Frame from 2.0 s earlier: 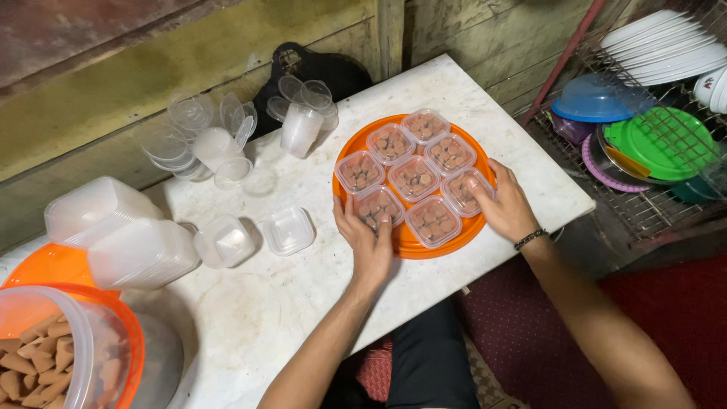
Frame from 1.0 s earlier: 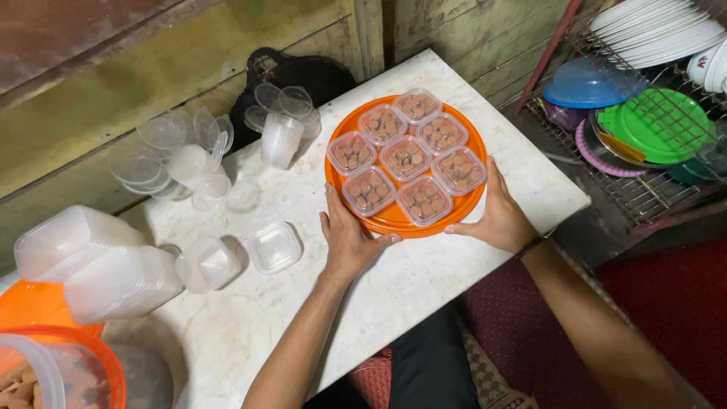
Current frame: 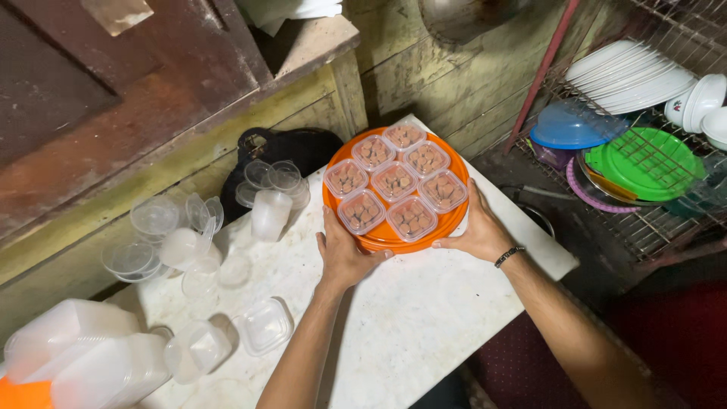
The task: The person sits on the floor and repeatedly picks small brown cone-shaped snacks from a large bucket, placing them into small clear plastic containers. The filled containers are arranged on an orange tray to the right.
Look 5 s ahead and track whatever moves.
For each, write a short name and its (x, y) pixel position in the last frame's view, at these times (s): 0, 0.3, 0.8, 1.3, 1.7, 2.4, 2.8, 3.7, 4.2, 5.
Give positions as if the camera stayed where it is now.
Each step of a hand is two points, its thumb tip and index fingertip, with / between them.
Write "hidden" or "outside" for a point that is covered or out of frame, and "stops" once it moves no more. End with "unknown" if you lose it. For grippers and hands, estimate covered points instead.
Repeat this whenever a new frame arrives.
small clear square container: hidden hidden hidden hidden hidden hidden hidden (206, 375) (201, 370) outside
short stack of clear square containers: (198, 351) (198, 351) (198, 351) (198, 351) (183, 350) (216, 348) (216, 350) (214, 360) (214, 357) (201, 357)
left hand: (394, 258)/(330, 208) (394, 252)/(330, 202) (379, 264)/(331, 228) (236, 380)/(248, 375) (187, 380)/(188, 374) (212, 386)/(215, 384) (216, 385)/(216, 384) (223, 387)/(211, 377) (227, 382)/(167, 356) (206, 407)/(192, 385)
right hand: (431, 248)/(471, 179) (432, 241)/(469, 173) (427, 250)/(476, 196) (302, 344)/(294, 340) (212, 358)/(215, 356) (245, 361)/(252, 359) (242, 364)/(248, 361) (227, 376)/(238, 376) (212, 380)/(220, 377) outside

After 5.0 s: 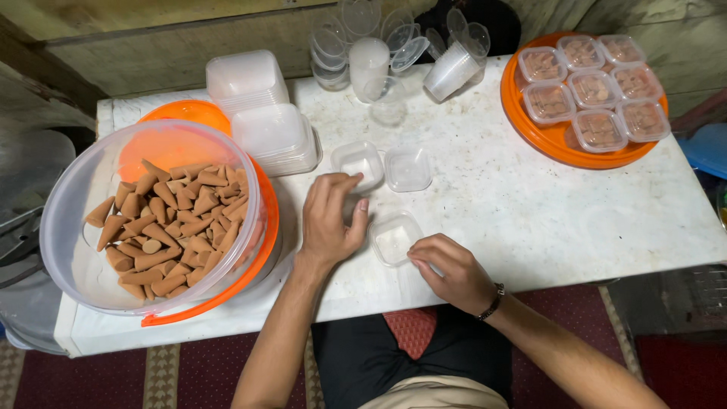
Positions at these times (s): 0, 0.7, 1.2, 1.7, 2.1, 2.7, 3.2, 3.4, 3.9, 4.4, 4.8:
brown cone: hidden hidden hidden hidden hidden hidden hidden (145, 181) (147, 204) (372, 235) (381, 239)
brown cone: hidden hidden hidden hidden hidden hidden hidden (180, 196) (211, 190) (412, 211) (398, 235)
left hand: (364, 202)/(362, 177) (376, 234)/(375, 214) (281, 285)/(283, 261) (0, 212)/(34, 191) (8, 193)/(27, 179) (103, 200)/(112, 202) (126, 196)/(136, 192) (109, 197)/(120, 193) (132, 208)/(142, 187) (370, 235)/(380, 215) (380, 243)/(379, 237)
right hand: (415, 259)/(408, 258) (426, 236)/(421, 220) (355, 218)/(349, 208) (144, 209)/(143, 198) (144, 189)/(142, 178) (170, 188)/(168, 176) (194, 191)/(186, 179) (198, 189)/(193, 176) (230, 182)/(220, 179) (431, 214)/(418, 199) (409, 237)/(406, 233)

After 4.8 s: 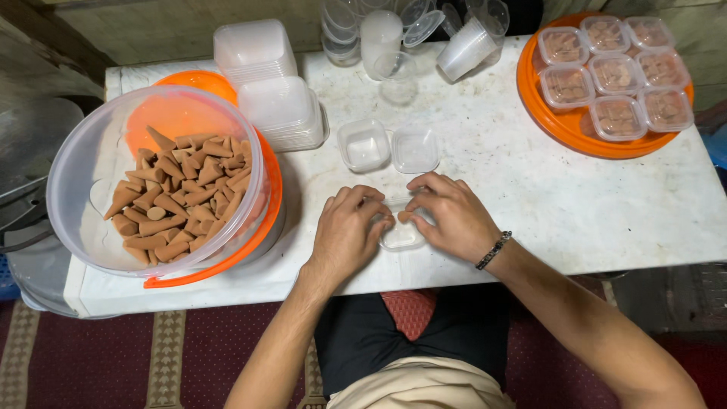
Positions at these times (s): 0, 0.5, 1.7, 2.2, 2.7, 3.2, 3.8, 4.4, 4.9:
left hand: (386, 222)/(386, 217) (378, 218)/(379, 218) (379, 217)/(377, 214) (380, 214)/(377, 210) (381, 215)/(377, 211) (381, 215)/(377, 209) (363, 220)/(357, 197) (105, 174)/(117, 162) (170, 175)/(174, 166)
right hand: (415, 218)/(412, 214) (403, 219)/(401, 215) (402, 221)/(401, 213) (400, 219)/(401, 217) (400, 220)/(400, 216) (400, 222)/(404, 221) (399, 210)/(397, 201) (219, 177)/(215, 169) (215, 152)/(219, 144)

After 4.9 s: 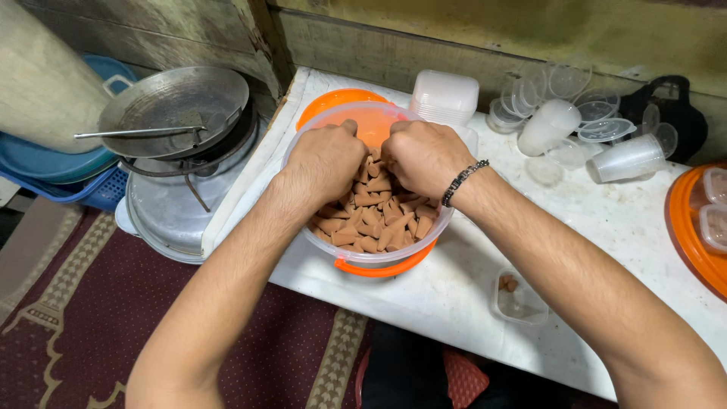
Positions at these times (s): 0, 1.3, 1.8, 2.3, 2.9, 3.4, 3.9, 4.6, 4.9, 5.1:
brown cone: hidden hidden hidden (547, 255) (537, 293) (523, 291) (525, 289) (540, 304) (526, 291) (523, 291)
brown cone: hidden hidden hidden (556, 251) (547, 295) hidden hidden (528, 292) (530, 311) (529, 311)
left hand: (343, 172)/(347, 166) (337, 168)/(346, 157) (347, 164)/(349, 150) (524, 258)/(532, 237) (519, 291)/(522, 280) (513, 296)/(514, 286) (516, 298)/(515, 292) (522, 298)/(521, 293) (507, 283)/(515, 271) (508, 286)/(514, 260)
right hand: (394, 168)/(397, 163) (402, 170)/(395, 166) (401, 175)/(396, 159) (564, 270)/(555, 246) (553, 303)/(554, 297) (525, 292)/(531, 290) (520, 287)/(527, 287) (535, 296)/(538, 288) (536, 308)/(535, 303) (536, 308)/(530, 305)

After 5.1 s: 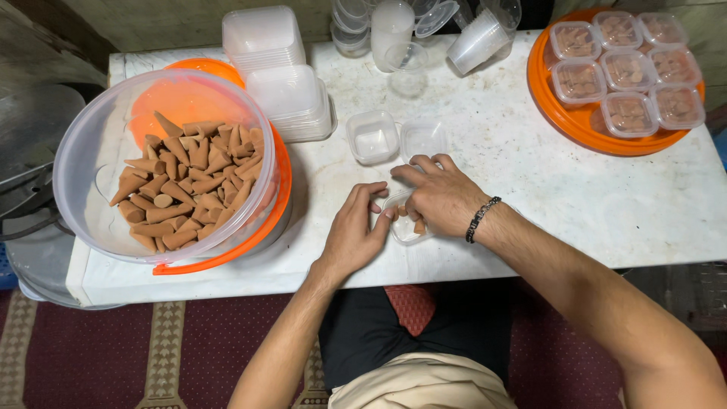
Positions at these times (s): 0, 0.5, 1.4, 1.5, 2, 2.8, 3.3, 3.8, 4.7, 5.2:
brown cone: (419, 227) (417, 226) hidden hidden hidden hidden (419, 207) (418, 207) (408, 208) (408, 208)
left hand: (386, 213)/(385, 186) (388, 209)/(386, 188) (385, 208)/(388, 189) (385, 209)/(388, 189) (384, 208)/(391, 192) (386, 208)/(392, 195) (387, 207)/(392, 194) (387, 208)/(393, 195) (203, 242)/(204, 209) (117, 133)/(119, 105)
right hand: (424, 222)/(419, 221) (422, 227)/(418, 222) (397, 223)/(402, 217) (407, 223)/(407, 218) (406, 222)/(405, 220) (408, 206)/(414, 204) (418, 206)/(428, 199) (415, 205)/(424, 202) (262, 181)/(262, 167) (195, 131)/(187, 127)

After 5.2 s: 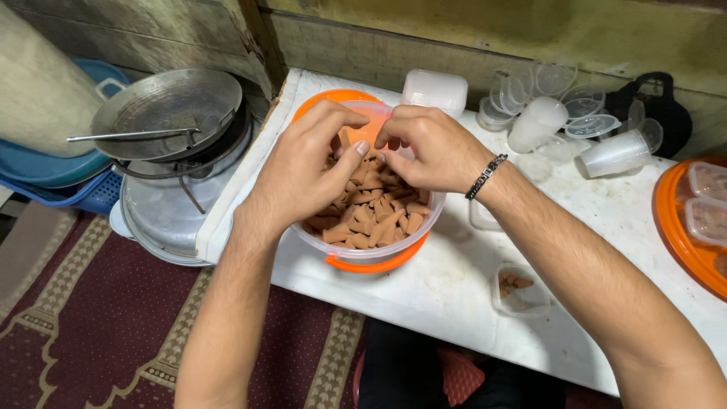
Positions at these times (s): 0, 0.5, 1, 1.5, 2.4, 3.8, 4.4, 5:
left hand: (357, 143)/(366, 123) (342, 134)/(359, 127) (337, 130)/(357, 125) (334, 131)/(356, 130) (323, 157)/(333, 150) (329, 143)/(332, 129) (343, 145)/(341, 133) (344, 149)/(348, 134)
right hand: (385, 155)/(379, 150) (375, 156)/(371, 147) (392, 170)/(391, 168) (391, 175)/(390, 172) (381, 171)/(379, 164) (378, 172)/(375, 166) (372, 161)/(366, 159) (366, 164)/(367, 160)

